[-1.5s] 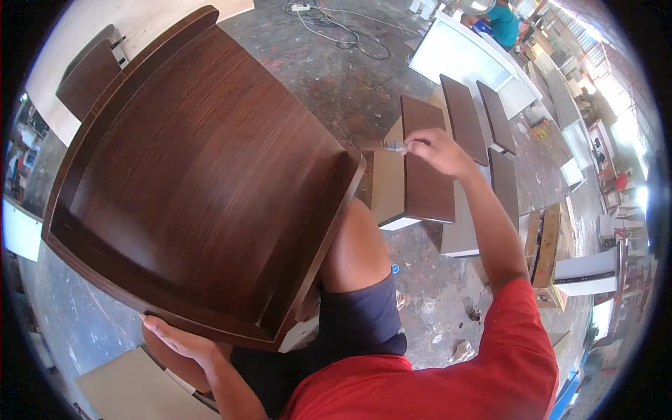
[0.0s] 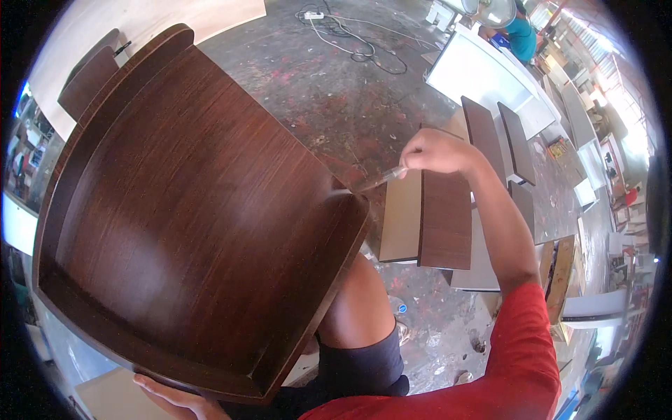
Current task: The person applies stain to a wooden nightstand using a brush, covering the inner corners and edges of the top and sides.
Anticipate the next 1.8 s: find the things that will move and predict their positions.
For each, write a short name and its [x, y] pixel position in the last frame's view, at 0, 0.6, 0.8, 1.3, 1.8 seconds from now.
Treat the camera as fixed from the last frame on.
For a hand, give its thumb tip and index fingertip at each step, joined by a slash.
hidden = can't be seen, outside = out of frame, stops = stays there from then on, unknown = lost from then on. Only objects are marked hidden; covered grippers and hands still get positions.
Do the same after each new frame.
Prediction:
small paintbrush: [388, 175] [407, 197] [394, 189] [395, 226] [379, 271]
left hand: [177, 362]/[143, 361] [177, 361]/[145, 357] [174, 365]/[142, 359] [135, 365]/[142, 342] [131, 371]/[144, 342]
right hand: [411, 166]/[410, 174] [428, 187]/[423, 188] [421, 182]/[417, 184] [418, 227]/[414, 221] [404, 274]/[403, 266]

